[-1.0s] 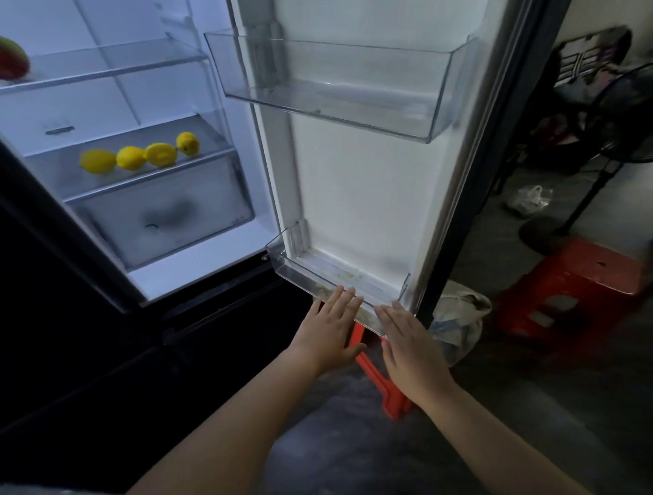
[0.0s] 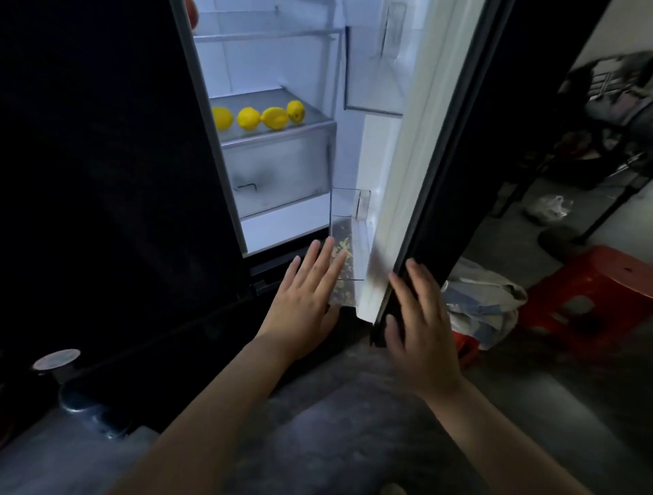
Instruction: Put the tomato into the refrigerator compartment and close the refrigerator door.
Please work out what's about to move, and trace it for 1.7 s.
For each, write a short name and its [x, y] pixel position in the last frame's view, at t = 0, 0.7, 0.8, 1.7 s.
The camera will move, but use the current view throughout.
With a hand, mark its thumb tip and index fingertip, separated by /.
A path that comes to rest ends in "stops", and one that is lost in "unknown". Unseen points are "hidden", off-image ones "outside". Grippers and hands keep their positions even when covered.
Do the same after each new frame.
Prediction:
black refrigerator door: [444, 153] [355, 95] [347, 97] [361, 17]
left hand: [336, 301]/[339, 250] [318, 277]/[330, 224] [306, 271]/[318, 217] [295, 179]/[287, 110]
right hand: [396, 310]/[397, 271] [354, 287]/[355, 232] [336, 278]/[339, 226] [302, 201]/[308, 125]

